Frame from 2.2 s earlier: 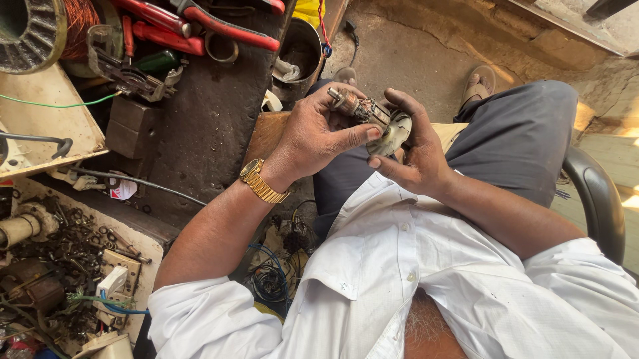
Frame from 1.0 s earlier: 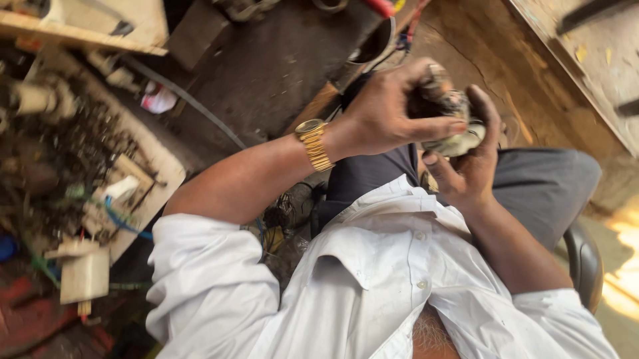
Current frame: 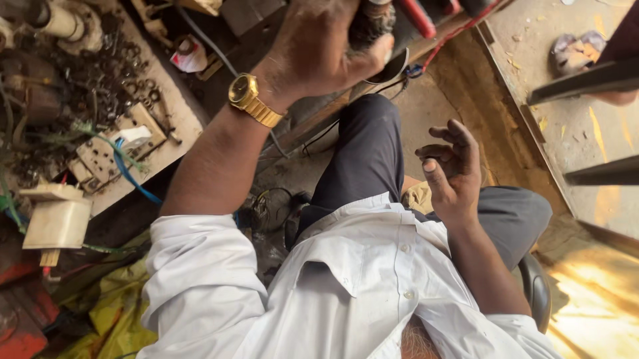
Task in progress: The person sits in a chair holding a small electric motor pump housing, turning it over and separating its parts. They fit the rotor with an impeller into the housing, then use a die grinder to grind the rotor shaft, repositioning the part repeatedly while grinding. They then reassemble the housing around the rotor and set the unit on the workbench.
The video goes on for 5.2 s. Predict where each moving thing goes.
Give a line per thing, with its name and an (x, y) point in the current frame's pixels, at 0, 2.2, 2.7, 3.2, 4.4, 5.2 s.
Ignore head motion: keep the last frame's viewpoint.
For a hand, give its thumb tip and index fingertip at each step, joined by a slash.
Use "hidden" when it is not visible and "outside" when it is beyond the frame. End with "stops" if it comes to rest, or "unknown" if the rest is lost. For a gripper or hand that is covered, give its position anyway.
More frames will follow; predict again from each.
motor rotor with plastic impeller: (373, 20) hidden hidden (351, 43) (369, 9) (433, 171)
right hand: (423, 158)/(451, 118) (374, 187)/(382, 153) (374, 182)/(383, 147) (355, 179)/(366, 142) (366, 168)/(377, 133) (417, 204)/(436, 137)

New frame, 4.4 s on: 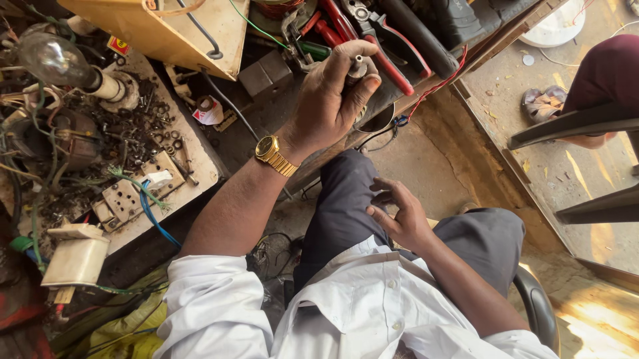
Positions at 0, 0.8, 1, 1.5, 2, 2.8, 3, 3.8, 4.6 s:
motor rotor with plastic impeller: (359, 78) (427, 209) (448, 214) (451, 232) (430, 219) (398, 202) (407, 179) (406, 20) (386, 22)
metal motor housing bracket with green wire: (297, 42) (297, 42) (297, 42) (297, 42) hidden hidden hidden hidden (317, 52)
left hand: (379, 80)/(374, 52) (421, 184)/(425, 180) (436, 186)/(439, 181) (383, 118)/(357, 68) (355, 86)/(326, 26) (363, 89)/(358, 39) (338, 72)/(325, 35) (331, 56)/(315, 33) (306, 34)/(305, 37)
right hand: (364, 209)/(373, 176) (414, 240)/(426, 178) (437, 233)/(445, 182) (443, 237)/(446, 199) (421, 235)/(431, 195) (402, 225)/(412, 185) (413, 210)/(432, 168) (409, 48)/outside (361, 81)/(348, 72)

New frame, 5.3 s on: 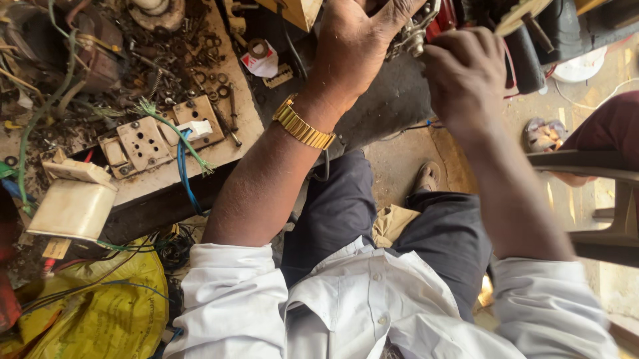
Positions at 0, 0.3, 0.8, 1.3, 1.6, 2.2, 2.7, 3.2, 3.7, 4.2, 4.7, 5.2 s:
metal motor housing bracket with green wire: (411, 28) (439, 55) (487, 243) (524, 284) (525, 300) (499, 255) (472, 207) (464, 220) (458, 225) (443, 219) (454, 227) (473, 241)
small dark metal rod tool: hidden (435, 163) (499, 265) (519, 298) (521, 305) (499, 268) (481, 219) (475, 232) (464, 236) (449, 230) (470, 243) (489, 258)
left hand: outside/(417, 1) (438, 48)/(430, 45) (464, 245)/(455, 236) (510, 304)/(487, 283) (510, 322)/(489, 299) (492, 270)/(471, 260) (467, 213)/(457, 210) (458, 224)/(451, 221) (450, 232)/(439, 230) (434, 225)/(429, 221) (441, 242)/(433, 236) (456, 256)/(448, 248)
right hand: (430, 63)/(422, 53) (436, 169)/(441, 161) (498, 277)/(512, 272) (516, 309)/(526, 302) (519, 318)/(529, 310) (495, 273)/(507, 271) (477, 224)/(484, 218) (469, 236)/(478, 232) (458, 238)/(467, 235) (445, 231)/(451, 227) (463, 244)/(472, 241) (482, 263)/(490, 263)

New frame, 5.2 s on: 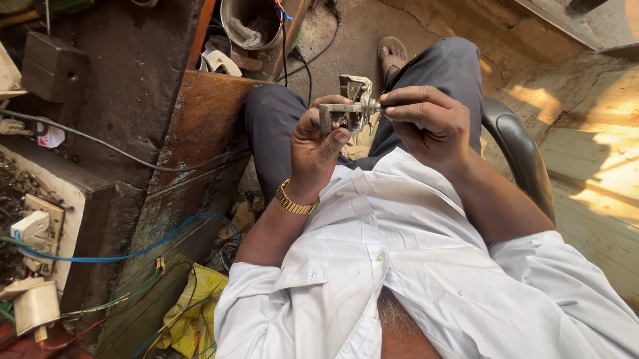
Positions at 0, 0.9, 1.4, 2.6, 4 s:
metal motor housing bracket with green wire: (349, 108) (357, 120) (360, 120) (363, 114) (374, 110)
small dark metal rod tool: (387, 108) (400, 122) (404, 123) (417, 121) (418, 112)
left hand: (345, 135)/(336, 131) (348, 151)/(339, 144) (351, 150)/(340, 146) (358, 146)/(345, 143) (370, 145)/(358, 139)
right hand: (388, 117)/(388, 113) (393, 131)/(399, 119) (394, 128)/(405, 120) (407, 118)/(418, 110) (412, 112)/(424, 106)

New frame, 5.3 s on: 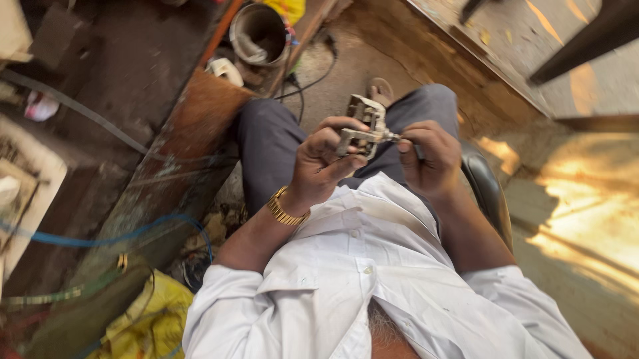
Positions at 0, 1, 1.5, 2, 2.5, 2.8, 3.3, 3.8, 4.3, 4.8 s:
metal motor housing bracket with green wire: (363, 130) (327, 119) (329, 130) (319, 124) (317, 130) (323, 130) (328, 131) (333, 133) (334, 132) (338, 136)
small dark metal rod tool: (400, 138) (368, 125) (356, 134) (345, 136) (352, 137) (362, 140) (362, 142) (368, 144) (370, 145) (372, 148)
left hand: (360, 162)/(346, 158) (321, 142)/(313, 136) (302, 139)/(322, 110) (314, 150)/(311, 103) (324, 156)/(296, 101) (328, 154)/(302, 99) (331, 156)/(306, 102) (336, 159)/(313, 105) (336, 158)/(314, 104) (342, 162)/(320, 107)
right hand: (399, 138)/(405, 139) (365, 126)/(374, 122) (355, 134)/(358, 132) (346, 134)/(347, 133) (351, 136)/(359, 135) (361, 139)/(365, 134) (362, 141)/(369, 137) (367, 143)/(373, 141) (369, 145)/(376, 139) (369, 148)/(377, 146)

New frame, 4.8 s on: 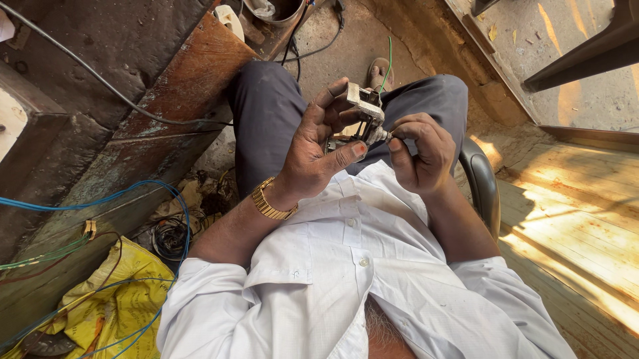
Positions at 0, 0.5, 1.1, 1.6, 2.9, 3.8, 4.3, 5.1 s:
metal motor housing bracket with green wire: (361, 119) (361, 118) (367, 123) (374, 134) (375, 131) (377, 126) (383, 129) (409, 130)
small dark metal rod tool: (393, 137) (394, 136) (396, 141) hidden (397, 149) (403, 150) (404, 152) (433, 167)
left hand: (361, 148)/(346, 82) (360, 146)/(344, 83) (365, 152)/(352, 89) (372, 161)/(357, 99) (371, 160)/(359, 98) (373, 152)/(365, 93) (375, 156)/(368, 95) (402, 156)/(411, 97)
right hand: (391, 137)/(398, 135) (398, 136)/(399, 135) (394, 142)/(402, 140) (403, 147)/(398, 153) (397, 153)/(401, 149) (393, 150)/(407, 143) (392, 153)/(407, 144) (420, 163)/(436, 155)

